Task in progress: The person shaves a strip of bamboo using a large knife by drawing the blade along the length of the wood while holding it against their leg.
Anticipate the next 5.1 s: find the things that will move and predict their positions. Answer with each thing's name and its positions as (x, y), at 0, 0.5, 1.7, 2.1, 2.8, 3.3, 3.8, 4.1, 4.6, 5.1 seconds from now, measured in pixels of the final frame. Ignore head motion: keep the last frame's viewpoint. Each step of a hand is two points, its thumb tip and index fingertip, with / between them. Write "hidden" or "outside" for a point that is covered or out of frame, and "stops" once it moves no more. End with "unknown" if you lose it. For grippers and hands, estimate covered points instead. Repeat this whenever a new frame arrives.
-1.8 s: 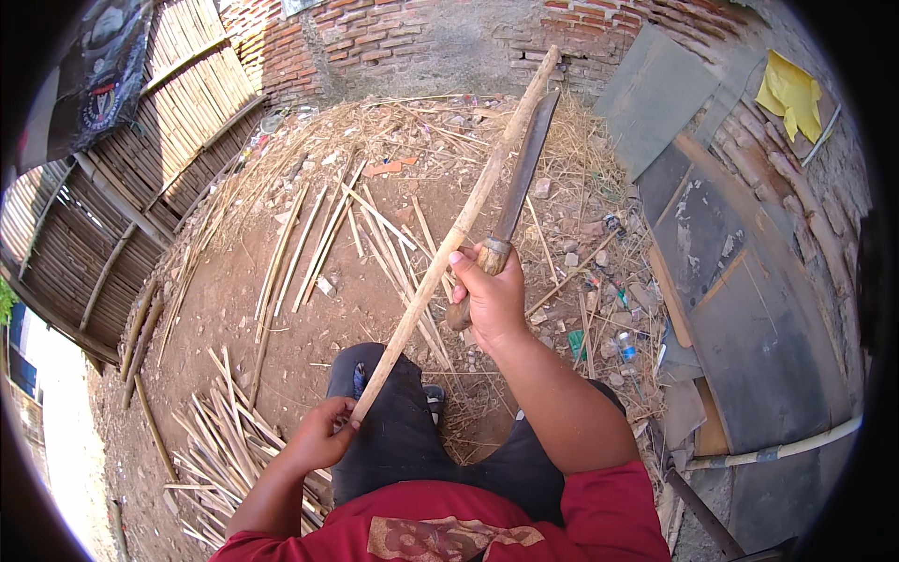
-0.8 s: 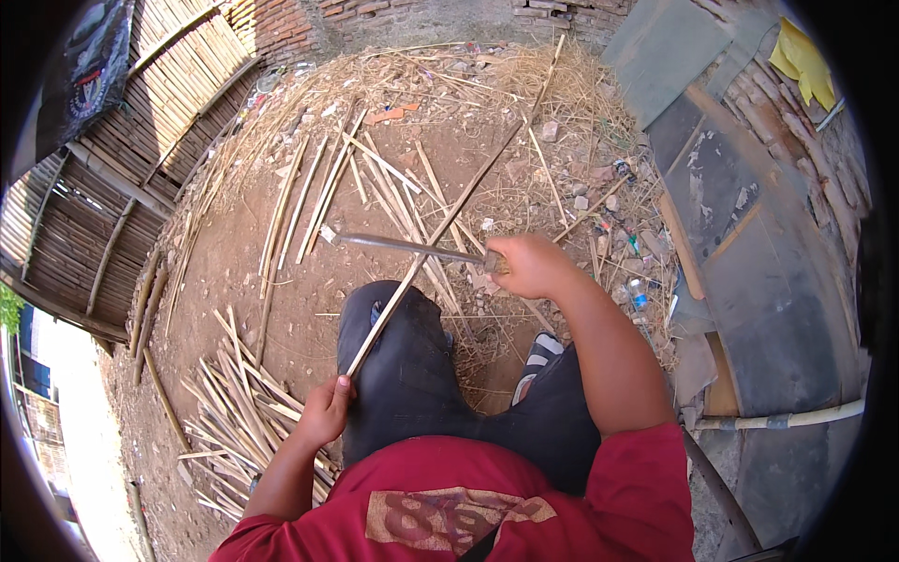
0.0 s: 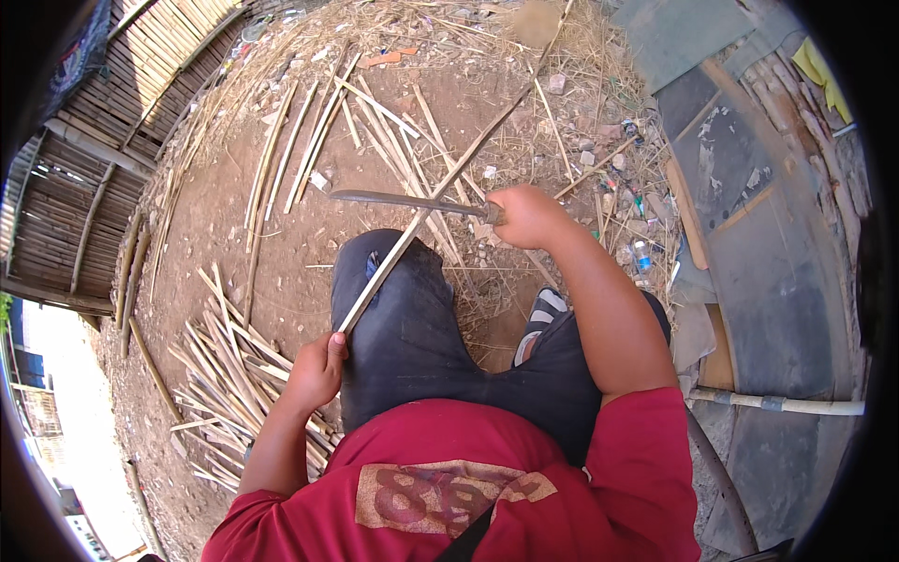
long bamboo strip: (430, 204) (424, 205) (417, 208) (415, 212) (412, 225) (415, 221) (420, 232) (415, 233) (424, 233) (414, 230)
large knife with wooden handle: (433, 205) (449, 168) (450, 162) (452, 171) (470, 161) (420, 236) (482, 160) (421, 242) (460, 178) (498, 131)
left hand: (340, 335)/(339, 358) (331, 336)/(328, 358) (319, 350)/(317, 371) (313, 358)/(312, 383) (310, 365)/(307, 384) (309, 373)/(305, 389) (317, 377)/(309, 381) (314, 379)/(305, 386) (313, 374)/(307, 383) (306, 371)/(302, 386)
right hand: (501, 228)/(492, 217) (511, 210)/(504, 192) (514, 208)/(508, 193) (521, 210)/(508, 196) (528, 207)/(521, 192) (514, 221)/(500, 199) (535, 215)/(526, 197) (502, 244)/(494, 223) (523, 221)/(522, 205) (527, 196)/(535, 182)

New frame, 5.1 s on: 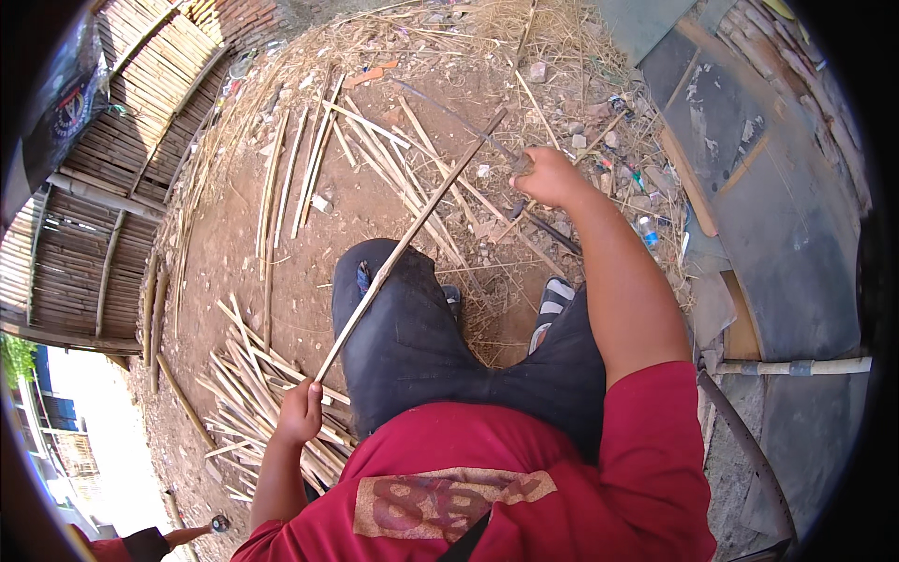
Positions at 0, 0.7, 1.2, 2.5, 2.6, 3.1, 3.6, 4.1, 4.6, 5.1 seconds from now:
long bamboo strip: (407, 237) (402, 232) (403, 235) (412, 222) (419, 230) (426, 229) (424, 240) (413, 231) (408, 233) (412, 243)
large knife with wooden handle: (471, 128) (401, 242) (433, 180) (425, 179) (422, 228) (456, 164) (445, 190) (424, 185) (405, 230) (414, 211)
left hand: (317, 383)/(316, 398) (317, 380)/(317, 397) (317, 378)/(320, 398) (346, 368)/(343, 383) (346, 368)/(341, 383) (345, 363)/(336, 376) (347, 363)/(335, 375) (344, 365)/(332, 378) (342, 375)/(331, 385) (338, 380)/(326, 390)
right hand: (509, 187)/(517, 172) (496, 214)/(489, 201) (504, 210)/(501, 191) (492, 209)/(492, 192) (488, 216)/(487, 197) (512, 212)/(515, 193) (511, 222)/(508, 208) (491, 214)/(490, 199) (483, 224)/(479, 214) (490, 229)/(486, 198)

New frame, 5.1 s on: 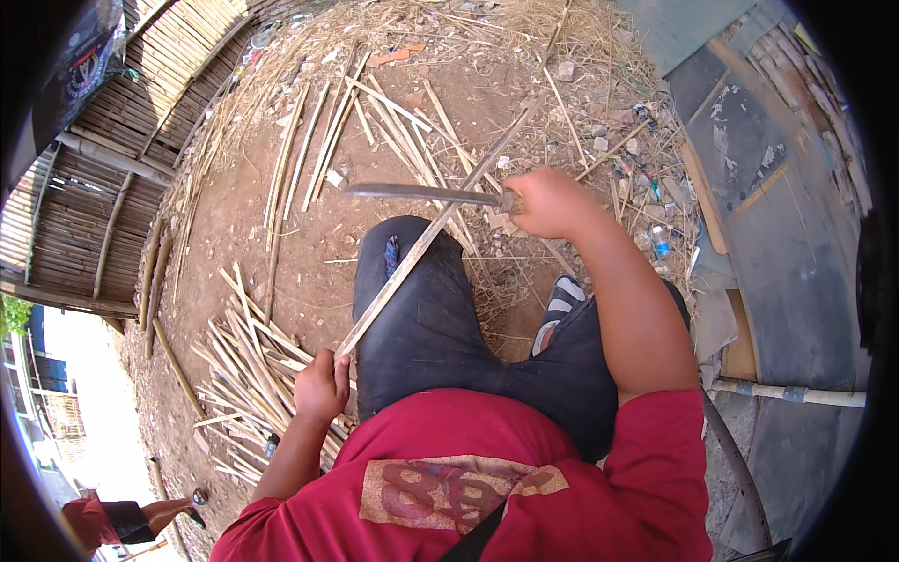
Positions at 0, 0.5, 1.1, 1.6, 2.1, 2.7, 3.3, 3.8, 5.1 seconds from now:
large knife with wooden handle: (444, 194) (433, 222) (479, 146) (479, 144) (478, 145) (452, 170) (449, 208) (439, 226) (480, 137)
right hand: (518, 222)/(517, 191) (509, 230)/(508, 197) (533, 198)/(534, 180) (531, 195)/(537, 177) (534, 191)/(538, 171) (526, 203)/(527, 176) (527, 211)/(525, 183) (515, 212)/(517, 197) (534, 187)/(538, 170)

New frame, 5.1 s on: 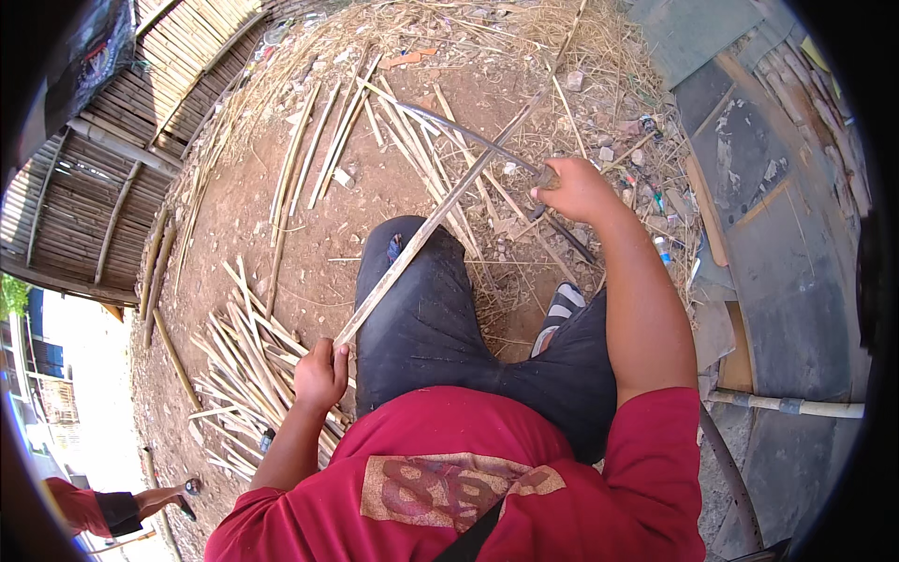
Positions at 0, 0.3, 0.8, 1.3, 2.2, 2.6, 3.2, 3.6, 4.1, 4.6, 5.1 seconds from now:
large knife with wooden handle: (485, 142) (457, 207) (451, 208) (452, 214) (475, 181) (486, 171) (498, 131) (472, 162) (487, 136) (471, 166) (446, 190)
left hand: (344, 347)/(330, 355) (347, 351)/(336, 362) (359, 356)/(347, 367) (357, 352)/(345, 362) (354, 346)/(342, 356) (352, 344)/(340, 354) (343, 356)/(331, 367) (352, 351)/(344, 366) stops
right hand: (536, 192)/(540, 175) (527, 221)/(530, 196) (523, 232)/(523, 196) (530, 221)/(522, 199) (537, 212)/(534, 198) (545, 207)/(542, 190) (549, 182)/(557, 159) (520, 195)/(527, 169) (556, 180)/(557, 165) (535, 200)/(537, 183) (523, 208)/(520, 187)

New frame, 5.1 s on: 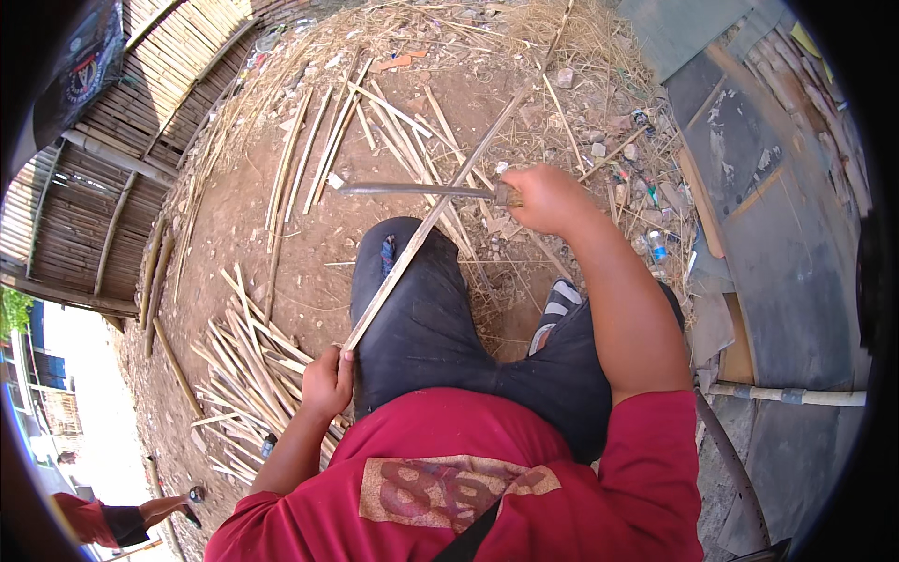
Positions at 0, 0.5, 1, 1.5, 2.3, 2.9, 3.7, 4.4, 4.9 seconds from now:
long bamboo strip: (431, 218) (431, 207) (429, 211) (438, 213) (442, 166) (443, 186) (438, 198) (451, 203) (452, 207)
large knife with wooden handle: (440, 190) (432, 212) (418, 233) (427, 228) (438, 187) (421, 231) (424, 180) (514, 101) (502, 110)
left hand: (348, 352)/(339, 367) (346, 352)/(344, 369) (342, 350)/(338, 366) (344, 352)/(336, 369) (354, 335)/(349, 354) (360, 332)/(351, 351) stops
right hand: (517, 206)/(514, 185) (516, 210)/(510, 191) (502, 216)/(497, 200) (511, 218)/(504, 194) (527, 191)/(527, 175) (508, 209)/(504, 188) (507, 209)/(501, 184) (540, 176)/(552, 163) (543, 178)/(545, 159)

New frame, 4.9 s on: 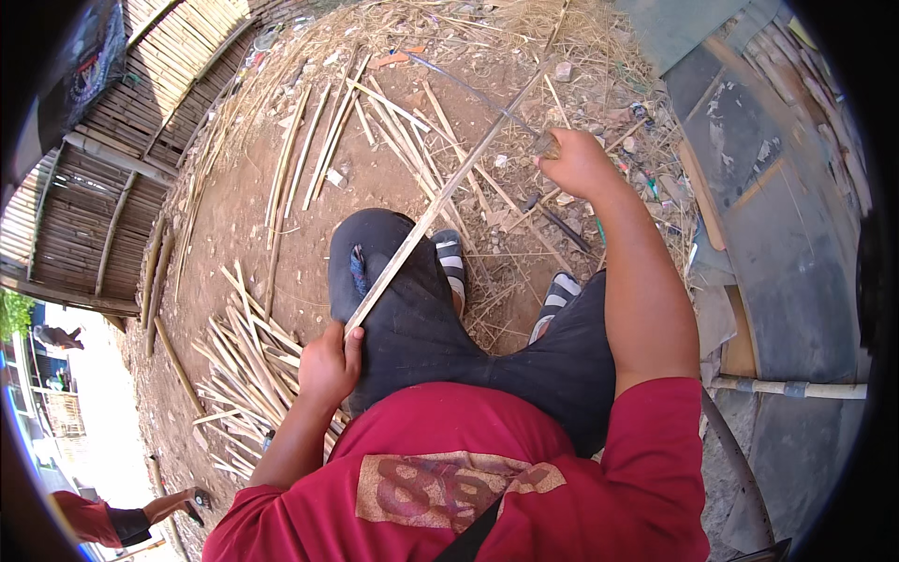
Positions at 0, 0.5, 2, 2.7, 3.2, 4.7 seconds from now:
large knife with wooden handle: (489, 101) (471, 108) (456, 140) (457, 120) (486, 107) (480, 130)
left hand: (358, 330)/(340, 344) (356, 329)/(339, 344) (351, 332)/(332, 345) (348, 337)/(330, 350) (341, 343)/(321, 354) (338, 353)/(326, 360)
right hand: (532, 167)/(534, 148) (524, 167)/(531, 147) (536, 179)/(526, 159) (529, 167)/(533, 153) (558, 159)/(557, 139) (565, 154)/(566, 136)

